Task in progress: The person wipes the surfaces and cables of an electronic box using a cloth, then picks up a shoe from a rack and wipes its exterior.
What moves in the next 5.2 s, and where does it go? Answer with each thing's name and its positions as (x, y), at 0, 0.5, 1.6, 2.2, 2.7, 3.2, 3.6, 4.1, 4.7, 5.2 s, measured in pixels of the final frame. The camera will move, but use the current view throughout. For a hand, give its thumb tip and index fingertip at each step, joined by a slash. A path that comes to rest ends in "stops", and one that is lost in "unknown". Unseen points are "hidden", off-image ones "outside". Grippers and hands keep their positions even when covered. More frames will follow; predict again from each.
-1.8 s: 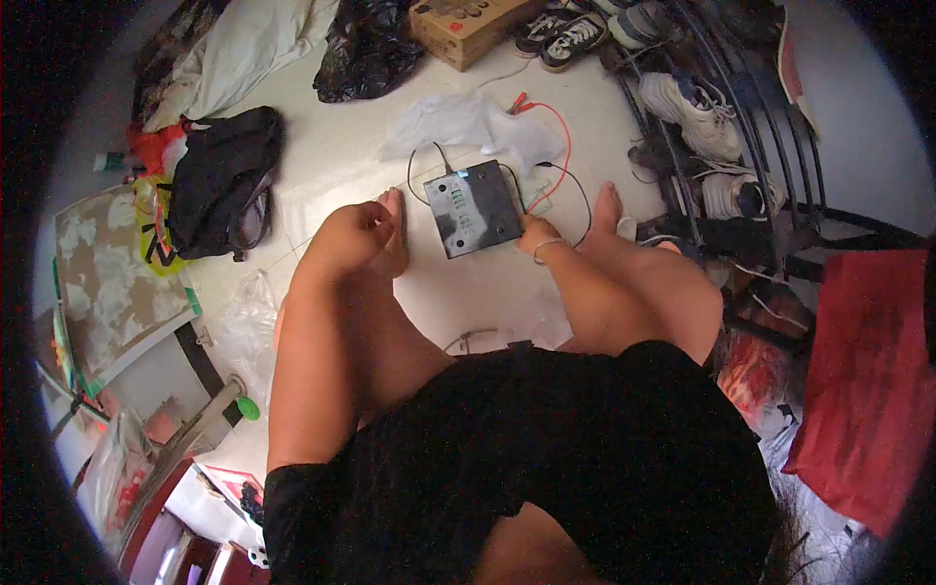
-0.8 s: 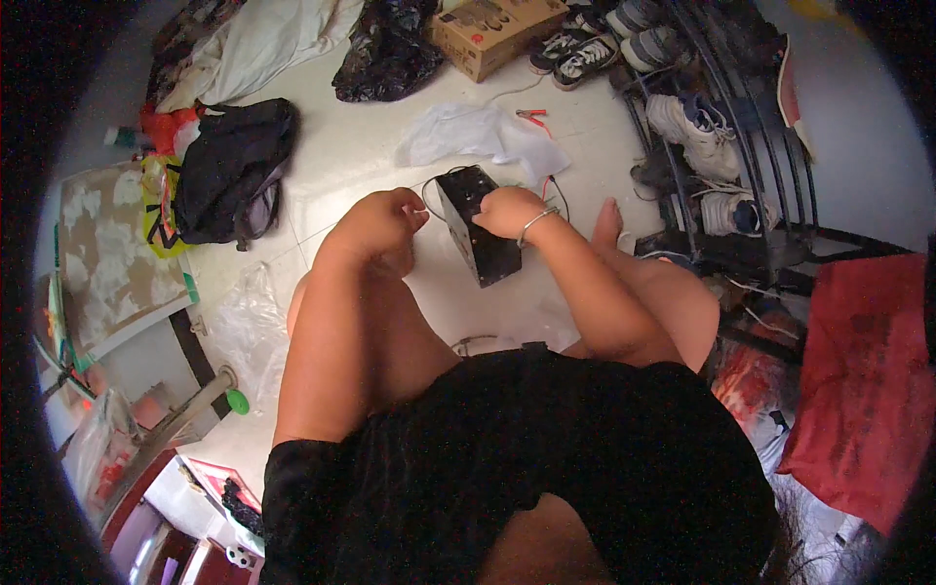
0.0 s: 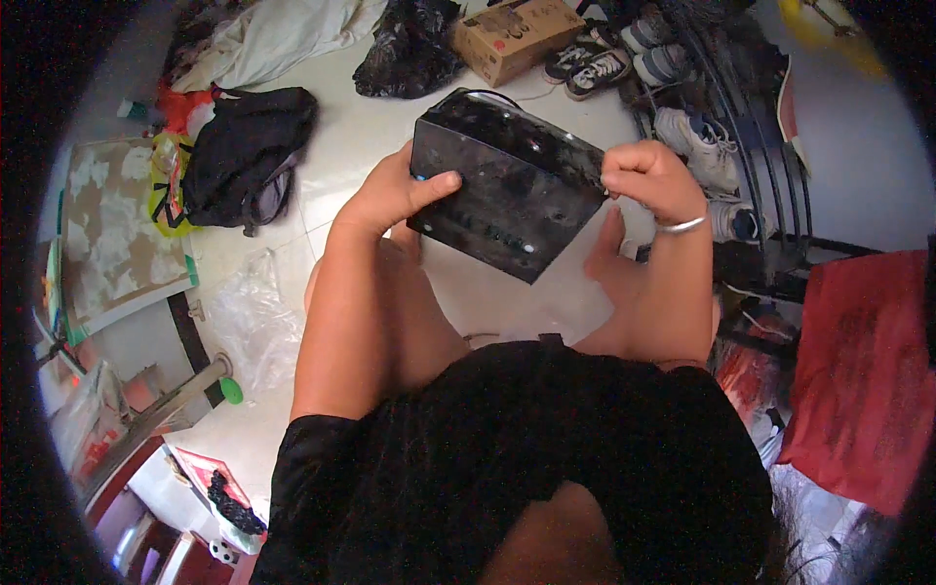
black electronic box with cables: (505, 184) (514, 213) (394, 168) (443, 156) (506, 172) (503, 239) (473, 240) (487, 242) (490, 247) (486, 256)
pale green cloth: hidden hidden (498, 225) (534, 200) (678, 169) (682, 205) (571, 284) (569, 176) (628, 197) (553, 250)
left hand: (460, 187)/(444, 153) (475, 190)/(454, 151) (382, 159)/(319, 129) (429, 138)/(366, 99) (464, 125)/(405, 92) (454, 181)/(401, 151) (446, 186)/(413, 164) (419, 182)/(409, 157) (433, 181)/(421, 148) (433, 181)/(425, 156)
right hand: (603, 182)/(617, 193) (598, 163)/(603, 178) (514, 233)/(523, 231) (556, 176)/(559, 176) (772, 194)/(756, 170) (783, 236)/(777, 220) (488, 382)/(476, 368) (479, 216)/(457, 181) (694, 162)/(668, 159) (493, 313)/(479, 265)

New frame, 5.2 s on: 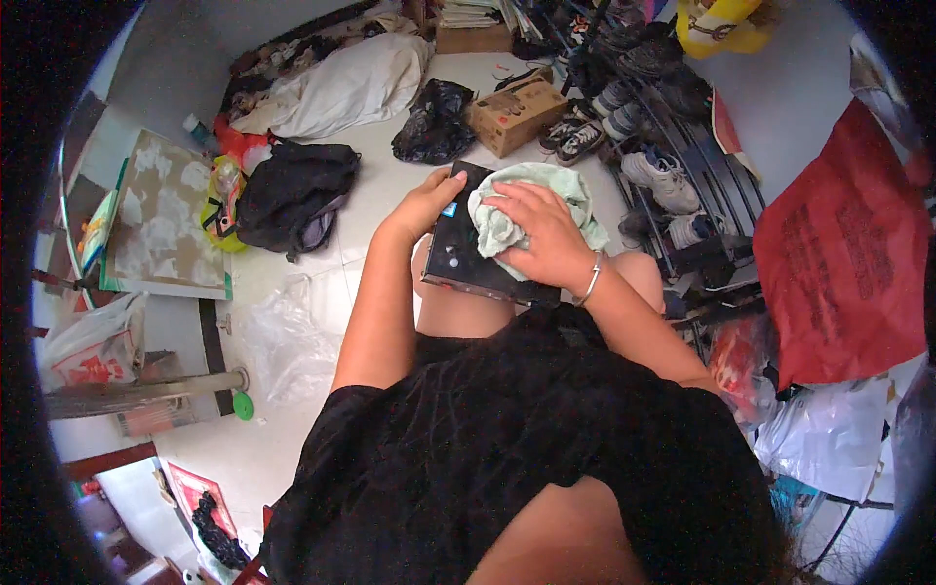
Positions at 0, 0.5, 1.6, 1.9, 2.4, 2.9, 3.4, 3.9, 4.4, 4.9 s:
pale green cloth: (537, 209) (512, 179) (535, 243) (527, 232) (531, 235) (526, 243) (593, 254) (537, 247) (538, 240) (561, 252)
right hand: (500, 244)/(490, 202) (477, 180)/(466, 155) (528, 283)/(503, 264) (479, 269)/(450, 255) (488, 267)/(462, 257) (488, 290)/(454, 276) (589, 226)/(598, 205) (493, 287)/(472, 255) (503, 279)/(476, 267) (558, 272)/(543, 250)

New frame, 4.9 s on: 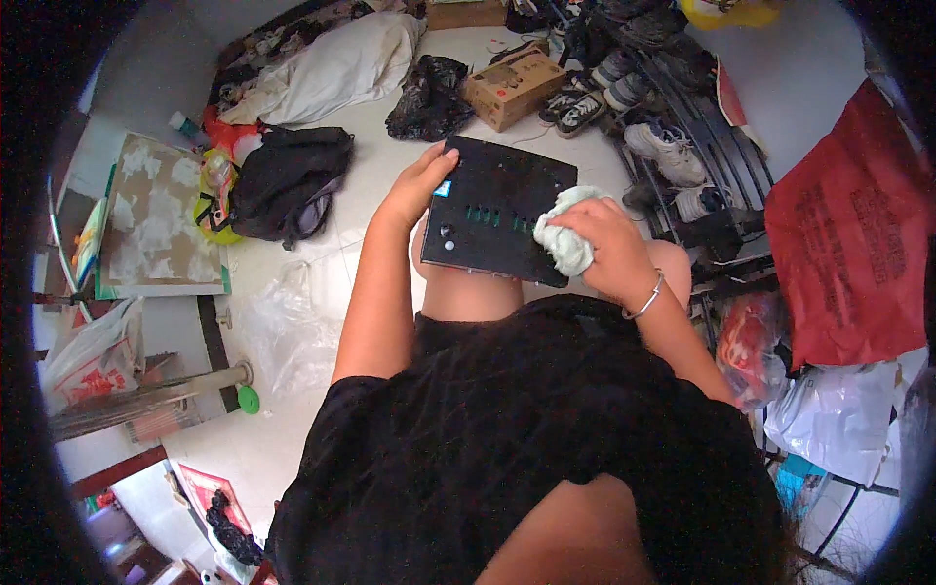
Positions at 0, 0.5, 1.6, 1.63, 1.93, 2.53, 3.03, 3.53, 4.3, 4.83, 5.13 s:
black electronic box with cables: (499, 211) (503, 213) (499, 207) (500, 207) (494, 209) (501, 216) (485, 208) (484, 194) (500, 205) (507, 208) (512, 202)
pale green cloth: (573, 228) (542, 172) (581, 266) (579, 268) (575, 267) (583, 269) (562, 265) (564, 243) (535, 178) (530, 143) (544, 126)
left hand: (456, 152)/(449, 144) (467, 151)/(462, 142) (445, 152)/(452, 149) (445, 152)/(452, 149) (433, 156)/(442, 154) (466, 181)/(476, 195) (467, 189)/(465, 195) (479, 98)/(489, 116) (492, 124)/(506, 120) (500, 130)/(508, 112) (504, 114)/(508, 110)
right hand: (571, 249)/(555, 226) (534, 186)/(521, 161) (580, 221)/(577, 212) (576, 222)/(570, 215) (570, 220)/(558, 220) (582, 238)/(560, 218) (549, 240)/(542, 213) (543, 217)/(537, 199) (483, 241)/(448, 203) (505, 174)/(478, 143) (533, 128)/(529, 96)

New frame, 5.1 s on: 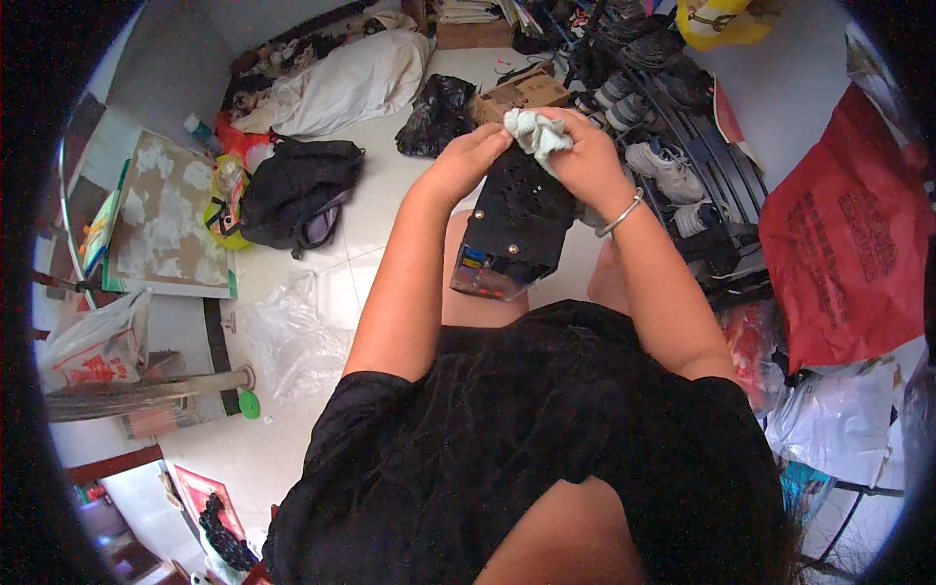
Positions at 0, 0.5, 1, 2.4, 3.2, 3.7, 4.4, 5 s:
black electronic box with cables: (515, 214) (512, 215) (472, 207) (479, 224) (475, 234) (488, 229) (497, 233) (496, 235)
pale green cloth: (546, 142) (584, 166) (558, 200) (566, 218) (563, 173) (531, 201) (565, 171) (518, 206)
left hand: (508, 131)/(512, 128) (517, 137)/(519, 136) (460, 128)/(473, 133) (404, 188)/(420, 195) (446, 162)/(441, 167) (461, 161)/(449, 174) (472, 165)/(460, 174) (471, 162)/(453, 174)
right hand: (535, 144)/(531, 114) (582, 143)/(565, 138) (552, 173)/(544, 166) (553, 188)/(535, 192) (540, 187)/(547, 164) (509, 237)/(480, 208) (546, 172)/(549, 181) (515, 226)/(511, 182)

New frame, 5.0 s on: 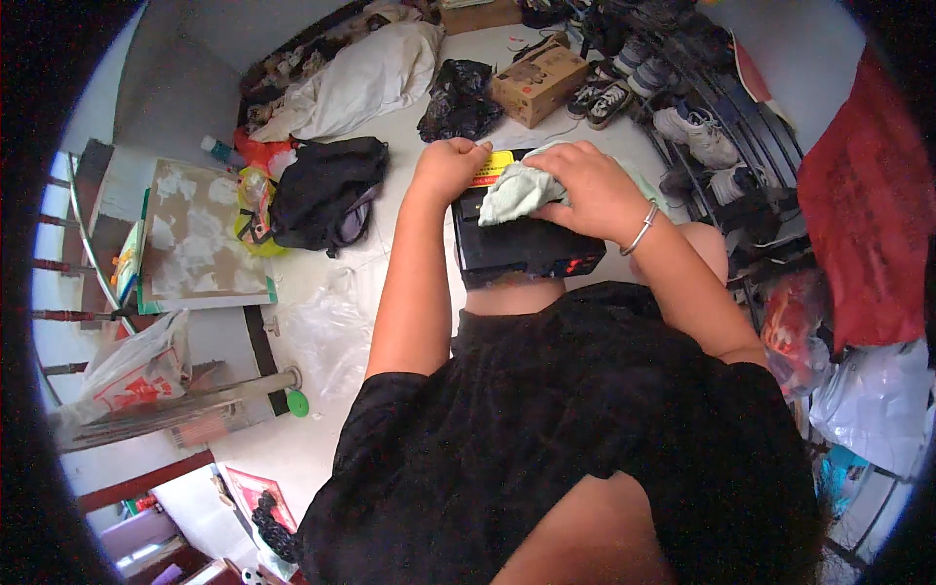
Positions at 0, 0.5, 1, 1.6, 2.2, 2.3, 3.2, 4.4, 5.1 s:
black electronic box with cables: (526, 218) (530, 216) (532, 216) (577, 169) (553, 171) (547, 173) (531, 203) (536, 198) (526, 201)
pale green cloth: (544, 187) (543, 187) (529, 179) (650, 116) (623, 164) (613, 171) (547, 178) (591, 143) (560, 242)
left hand: (492, 146)/(476, 160) (493, 145)/(481, 158) (495, 140)/(482, 157) (476, 162)/(475, 174) (525, 156)/(477, 119) (528, 147)/(472, 122) (499, 161)/(473, 145) (479, 159)/(463, 149) (481, 157)/(472, 139)
right hand: (543, 209)/(534, 163) (552, 207)/(522, 176) (549, 197)/(523, 163) (629, 132)/(620, 100) (602, 161)/(610, 137) (591, 171)/(602, 145) (508, 181)/(510, 157) (568, 158)/(566, 135) (588, 248)/(559, 230)

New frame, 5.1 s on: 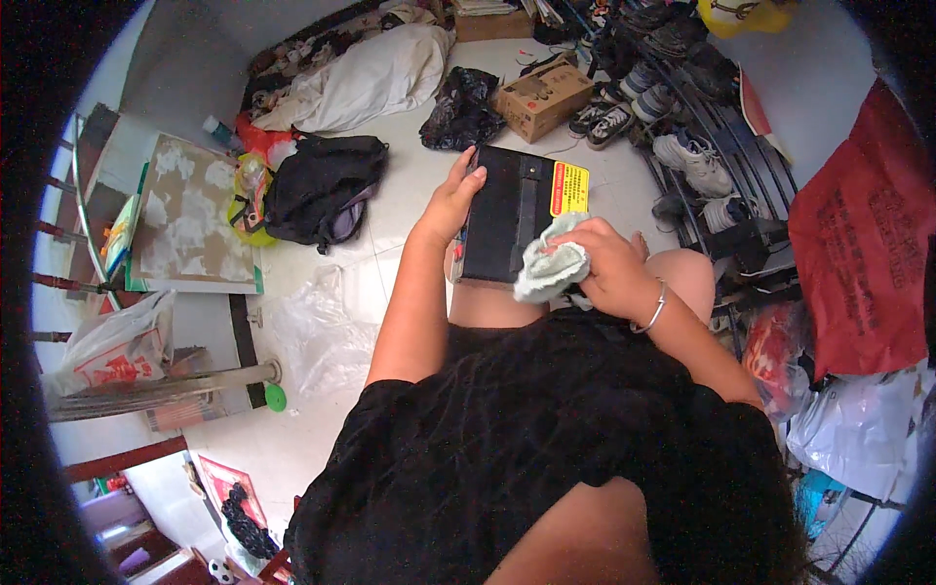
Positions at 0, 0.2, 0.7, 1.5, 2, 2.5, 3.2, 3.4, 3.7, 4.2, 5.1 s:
black electronic box with cables: (521, 216) (517, 219) (522, 217) (517, 218) (512, 217) (492, 211) (485, 213) (481, 217) (500, 223) (488, 218) (486, 217)
pale green cloth: (556, 259) (581, 297) (469, 159) (466, 273) (666, 225) (660, 243) (608, 299) stops
left hand: (481, 169)/(472, 150) (475, 173)/(468, 152) (467, 173)/(465, 162) (473, 171)/(466, 168) (458, 170)/(458, 168) (433, 169)/(443, 175) (428, 172)/(440, 180) (430, 175)/(439, 177) (449, 177)/(452, 167) (426, 179)/(437, 180) (410, 182)/(424, 188)
right hand: (578, 266)/(552, 247) (601, 285)/(571, 269) (507, 178)/(496, 160) (508, 268)/(481, 260) (661, 219)/(651, 197) (646, 229)/(646, 219) (565, 287)/(563, 273) (573, 233)/(584, 210) (552, 225)/(554, 209) (616, 236)/(616, 235) (802, 147)/(806, 129)

